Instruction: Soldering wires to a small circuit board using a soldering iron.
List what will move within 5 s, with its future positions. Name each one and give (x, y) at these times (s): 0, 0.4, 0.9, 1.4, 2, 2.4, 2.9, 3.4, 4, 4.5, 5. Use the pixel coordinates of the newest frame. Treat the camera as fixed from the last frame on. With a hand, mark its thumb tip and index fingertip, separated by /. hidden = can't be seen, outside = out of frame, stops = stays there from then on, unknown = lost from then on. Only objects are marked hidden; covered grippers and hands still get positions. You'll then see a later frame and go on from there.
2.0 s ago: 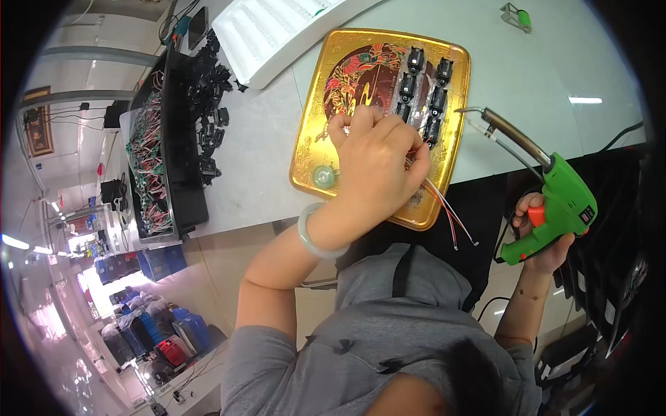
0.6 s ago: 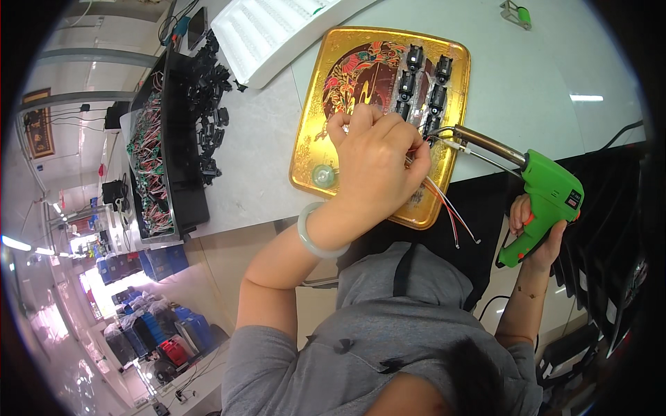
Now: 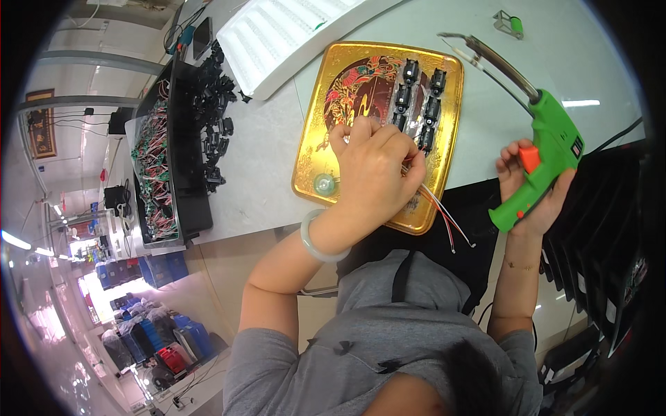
green soldering gun: (555, 133) (532, 105) (520, 99) (518, 96) (520, 99) (521, 102) (525, 114) (528, 131) (522, 132) (527, 124) (527, 170)
small green circuit board with wires: (405, 168) (406, 168) (405, 170) (383, 158) (265, 164) (97, 128) hidden hidden hidden hidden hidden
small green circuit board with wires: hidden hidden hidden hidden hidden hidden hidden outside outside (266, 54) (378, 215)
small black plastic socket: (427, 137) (427, 137) (427, 137) (427, 137) (383, 156) hidden hidden hidden hidden hidden hidden
left hand: (412, 157)/(408, 161) (412, 157)/(407, 160) (414, 161)/(408, 159) (391, 168)/(378, 160) (232, 164)/(239, 156) (92, 133)/(93, 135) (142, 77)/(138, 79) outside outside (249, 46)/(262, 43) (364, 218)/(385, 199)
right hand: (575, 174)/(523, 141) (557, 139)/(502, 112) (547, 137)/(496, 104) (544, 133)/(496, 104) (544, 133)/(498, 105) (542, 138)/(499, 104) (546, 149)/(504, 117) (542, 168)/(496, 136) (537, 166)/(488, 135) (534, 165)/(490, 127) (482, 244)/(465, 172)

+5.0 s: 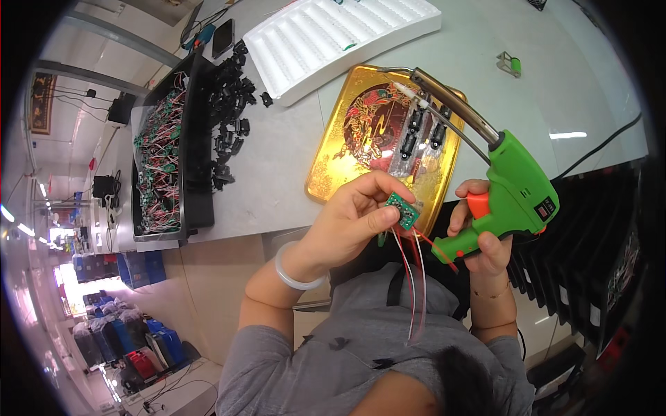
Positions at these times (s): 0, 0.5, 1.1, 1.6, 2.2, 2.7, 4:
green soldering gun: (518, 182) (502, 201) (486, 208) (516, 182) (511, 180) (528, 220) (512, 216)
small green circuit board with wires: (403, 211) (408, 215) (394, 232) (360, 138) (367, 141) (374, 154) (383, 163)
left hand: (395, 210)/(406, 200) (411, 224)/(408, 204) (417, 243)/(412, 248) (374, 151)/(365, 155) (387, 147)/(383, 154) (393, 157)/(386, 157) (401, 159)/(392, 162)
right hand: (483, 240)/(468, 185) (451, 261)/(456, 196) (423, 254)/(432, 205) (485, 215)/(474, 179) (495, 219)/(472, 185) (516, 256)/(494, 220) (514, 248)/(484, 236)

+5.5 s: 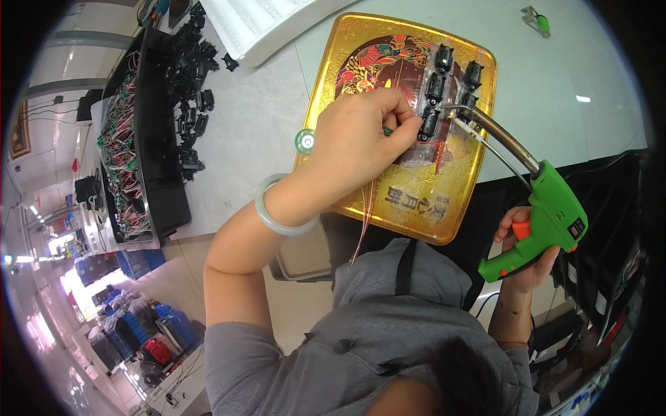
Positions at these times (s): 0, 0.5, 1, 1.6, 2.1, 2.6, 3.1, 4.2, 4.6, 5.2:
green soldering gun: (556, 206) (560, 208) (558, 203) (553, 199) (552, 197) (551, 201) (567, 161) (547, 119) stops
small green circuit board with wires: (388, 130) (385, 141) (383, 108) (381, 108) (381, 108) (383, 109) hidden (369, 110) (36, 180) hidden
small black plastic socket: (429, 124) (429, 124) (429, 124) (429, 124) (429, 124) (429, 124) (429, 124) (413, 121) (56, 145) hidden
left hand: (412, 125)/(399, 124) (403, 152)/(404, 141) (396, 141)/(394, 140) (400, 146)/(389, 147) (400, 146)/(390, 148) (401, 146)/(391, 147) (401, 146)/(391, 147) (391, 133)/(381, 123) (33, 172)/(35, 163) (84, 169)/(79, 170)
right hand: (565, 253)/(515, 215) (569, 253)/(521, 217) (568, 247)/(530, 203) (565, 240)/(527, 218) (562, 238)/(526, 216) (558, 241)/(523, 223) (582, 210)/(530, 163) (562, 158)/(522, 126) (558, 155)/(517, 130) (557, 160)/(515, 133)

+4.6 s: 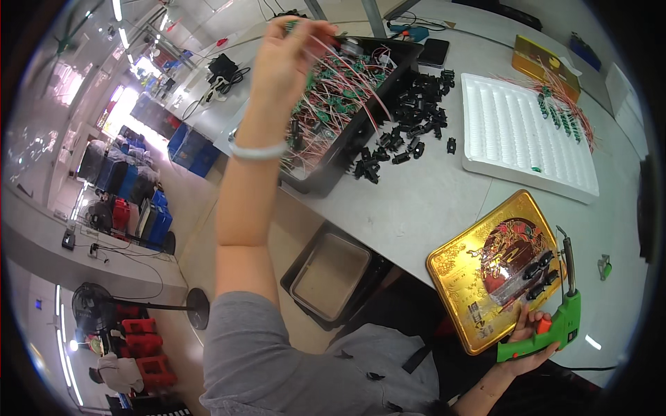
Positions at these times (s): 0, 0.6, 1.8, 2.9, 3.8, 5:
green soldering gun: (566, 319) (564, 321) (557, 330) (557, 330) (563, 359) (566, 366)
small green circuit board with wires: hidden hidden (508, 66) (550, 38) (479, 284) (526, 261)
left hand: (303, 23)/(307, 20) (287, 68)/(281, 63) (514, 68)/(509, 66) (559, 53)/(550, 41) (478, 296)/(473, 292) (520, 284)/(512, 277)
right hand: (558, 342)/(548, 316) (555, 346)/(545, 318) (547, 354)/(535, 321) (546, 354)/(533, 322) (528, 378)/(541, 337) (538, 378)/(549, 346)

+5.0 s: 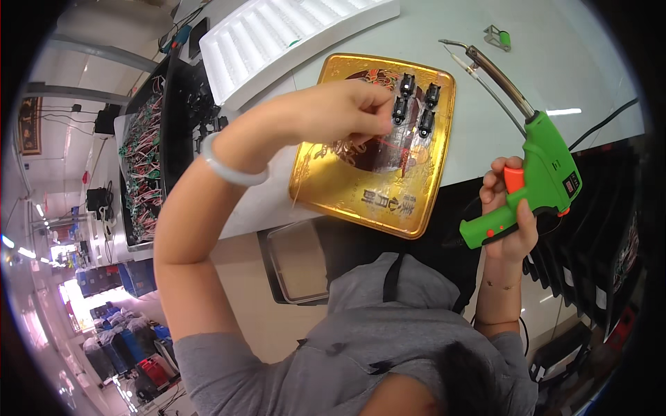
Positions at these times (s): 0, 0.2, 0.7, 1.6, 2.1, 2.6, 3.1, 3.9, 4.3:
green soldering gun: (548, 164) (546, 180) (534, 188) (526, 183) (525, 185) (543, 187) (541, 184) (539, 183) (534, 181)
small green circuit board with wires: (368, 112) (384, 110) (385, 132) (384, 130) (385, 129) (387, 129) (388, 129) hidden hidden
left hand: (386, 138)/(369, 141) (407, 120)/(398, 121) (407, 129)/(399, 131) (404, 130)/(397, 130) (407, 130)/(400, 129) (407, 128)/(398, 127) (406, 129)/(398, 127) (400, 147)/(394, 143) (399, 142)/(391, 138)
right hand: (524, 206)/(504, 160) (542, 221)/(511, 176) (548, 232)/(504, 194) (544, 216)/(501, 200) (542, 215)/(502, 209) (564, 230)/(519, 185) (560, 219)/(518, 181) (552, 218)/(508, 182) (550, 218)/(506, 186)

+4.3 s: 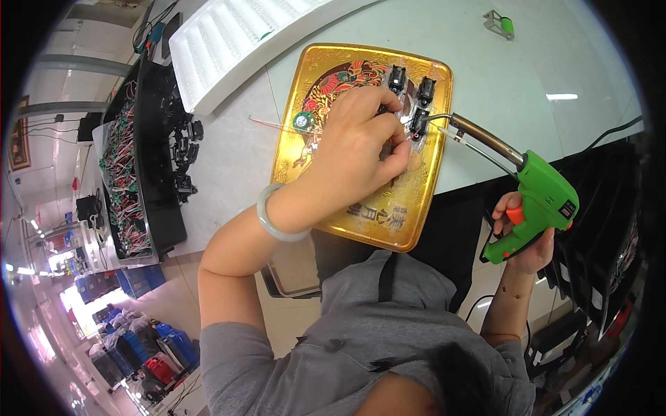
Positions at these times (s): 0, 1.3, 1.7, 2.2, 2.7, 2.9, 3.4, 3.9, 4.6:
green soldering gun: (545, 192) (536, 188) (543, 188) (514, 116) (516, 113) (511, 108) (515, 113) (517, 115) (520, 118)
small green circuit board with wires: hidden (387, 142) (388, 143) (381, 138) (375, 133) (372, 131) (325, 118) (62, 161) hidden
small black plastic socket: (418, 124) (418, 124) (418, 124) (418, 124) (418, 124) (418, 124) (394, 142) (86, 159) hidden
left hand: (399, 146)/(390, 143) (400, 143)/(390, 139) (401, 141)/(391, 140) (405, 143)/(395, 143) (386, 110)/(366, 100) (374, 138)/(356, 124) (328, 134)/(332, 119) (60, 168)/(58, 168) (202, 25)/(203, 21)
right hand: (558, 233)/(515, 195) (548, 220)/(513, 212) (554, 226)/(516, 192) (535, 151)/(484, 123) (533, 146)/(486, 120) (526, 140)/(483, 116) (531, 146)/(486, 121) unknown

